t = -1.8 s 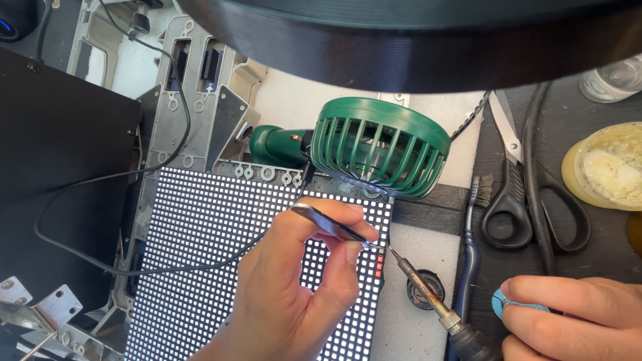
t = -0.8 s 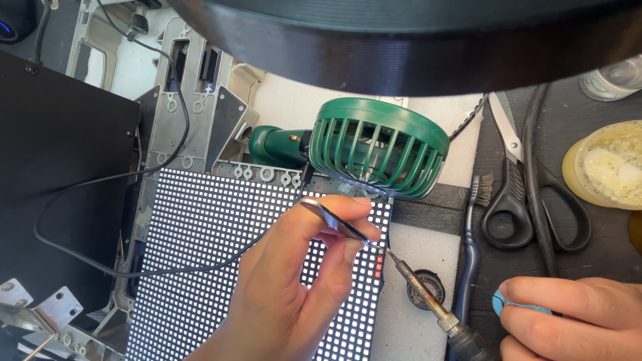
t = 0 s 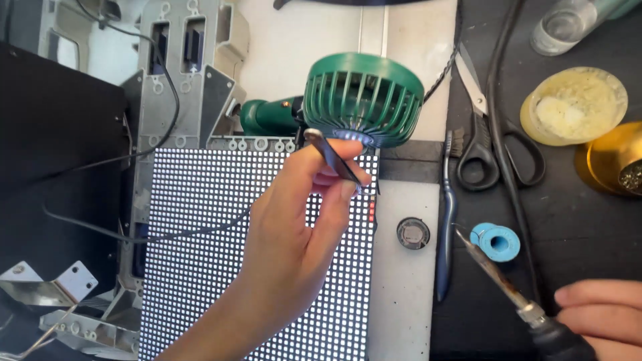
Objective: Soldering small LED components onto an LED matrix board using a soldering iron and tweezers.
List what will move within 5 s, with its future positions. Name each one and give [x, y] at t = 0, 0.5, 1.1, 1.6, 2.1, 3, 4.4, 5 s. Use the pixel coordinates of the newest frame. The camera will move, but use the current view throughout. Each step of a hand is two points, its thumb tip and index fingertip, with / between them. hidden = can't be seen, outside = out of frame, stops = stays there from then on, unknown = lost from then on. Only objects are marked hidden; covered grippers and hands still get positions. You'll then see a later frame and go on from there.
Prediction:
metal tweezers: [333, 158] [336, 163] [345, 172] stops
soldering iron: [532, 314] [459, 265] [451, 260] [444, 258] [445, 261] [441, 261] stops
left hand: [347, 190]/[357, 155] [351, 184]/[361, 150] [350, 179]/[365, 159] [350, 180]/[368, 159] stops
right hand: outside/[549, 332] [502, 325]/[489, 281] [502, 313]/[470, 279] [499, 315]/[469, 276] [493, 311]/[466, 284] [490, 318]/[466, 282] stops

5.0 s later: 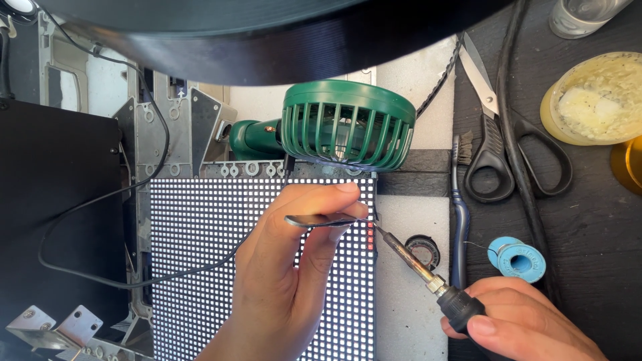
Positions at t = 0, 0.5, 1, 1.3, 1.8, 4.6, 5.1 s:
metal tweezers: [324, 220] [323, 220] [323, 220] [323, 221] [333, 230] hidden hidden
soldering iron: [444, 292] [443, 292] [447, 292] [449, 293] [474, 300] outside outside
left hand: [329, 226]/[349, 195] [329, 226]/[349, 194] [330, 226]/[349, 195] [330, 229]/[348, 197] [338, 241]/[337, 211] outside outside
right hand: outside/[472, 323] outside/[471, 323] outside/[481, 325] outside/[481, 327] outside/[497, 331] unknown

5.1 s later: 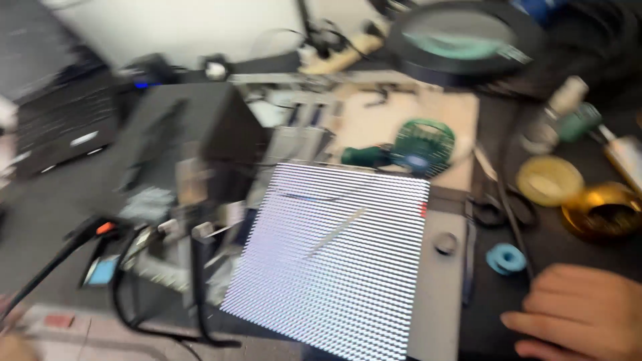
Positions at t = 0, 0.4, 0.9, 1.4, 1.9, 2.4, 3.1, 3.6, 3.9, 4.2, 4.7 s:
metal tweezers: hidden hidden [421, 177] [417, 181] [402, 189] [401, 194] [412, 194] [411, 192] [412, 194] stops
right hand: [513, 348]/[506, 319] [482, 273]/[476, 240] [464, 246]/[448, 206] [461, 232]/[448, 188] [459, 228]/[441, 189] [458, 224]/[442, 189] [457, 226]/[440, 191] [455, 216]/[459, 209] [449, 224]/[459, 215] [448, 229]/[458, 218] [448, 230]/[456, 218]

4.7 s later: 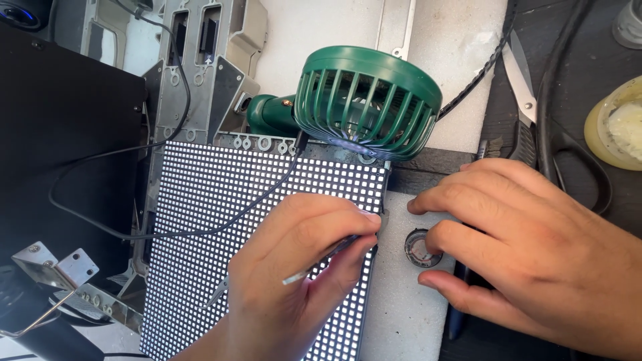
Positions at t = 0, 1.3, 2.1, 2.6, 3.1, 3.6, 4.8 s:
metal tweezers: [326, 257] [322, 257] [327, 264] [331, 270] [334, 270] [336, 272] [330, 268]
left hand: [369, 238]/[371, 225] [366, 236]/[372, 224] [368, 239]/[375, 226] [377, 243]/[379, 230] [375, 247]/[381, 230] [376, 249]/[383, 231] [371, 242]/[378, 228]

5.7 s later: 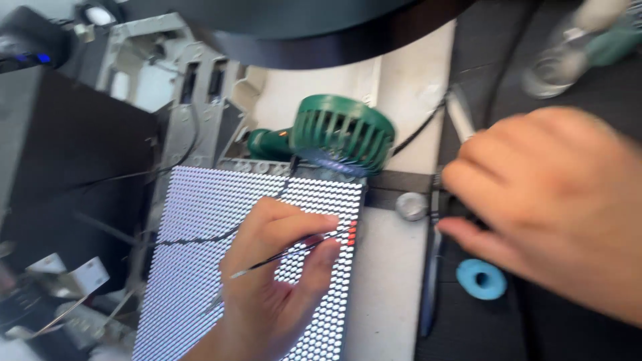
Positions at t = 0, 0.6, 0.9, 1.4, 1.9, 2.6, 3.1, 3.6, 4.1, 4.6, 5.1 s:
metal tweezers: [286, 252] [323, 301] [468, 337] outside outside outside outside [427, 357] [420, 358] [309, 253] [331, 210]
round tub of yellow flux: [544, 149] [577, 155] [549, 256] outside outside outside outside outside outside [564, 181] hidden
left hand: [333, 242]/[334, 222] [360, 284]/[372, 260] outside/[477, 338] [434, 327]/[458, 307] [440, 332]/[458, 310] [456, 329]/[461, 307] [453, 337]/[457, 312] [447, 322]/[454, 304] [447, 316]/[454, 305] [352, 249]/[356, 244] [355, 220]/[360, 213]
right hand: [446, 224]/[478, 187] [560, 188]/[593, 137] [512, 279]/[476, 173] outside/[435, 240] outside/[439, 243] outside/[441, 245] outside/[440, 247] outside/[438, 244] outside/[435, 246] [559, 217]/[554, 136] [539, 217]/[535, 150]

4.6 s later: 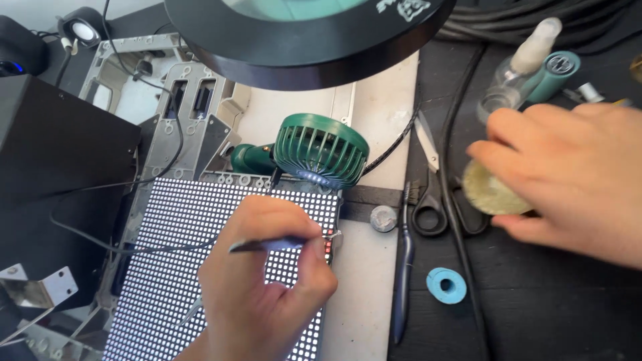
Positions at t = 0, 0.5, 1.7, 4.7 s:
metal tweezers: [276, 244] [298, 208] [278, 202] hidden
round tub of yellow flux: [496, 187] hidden [500, 169] [500, 169]
left hand: [315, 242]/[318, 234] [320, 218]/[324, 211] [298, 217]/[297, 212] outside/[183, 360]
right hand: [501, 222]/[492, 152] [486, 224]/[479, 165] [359, 322]/[352, 265] [641, 328]/[635, 289]

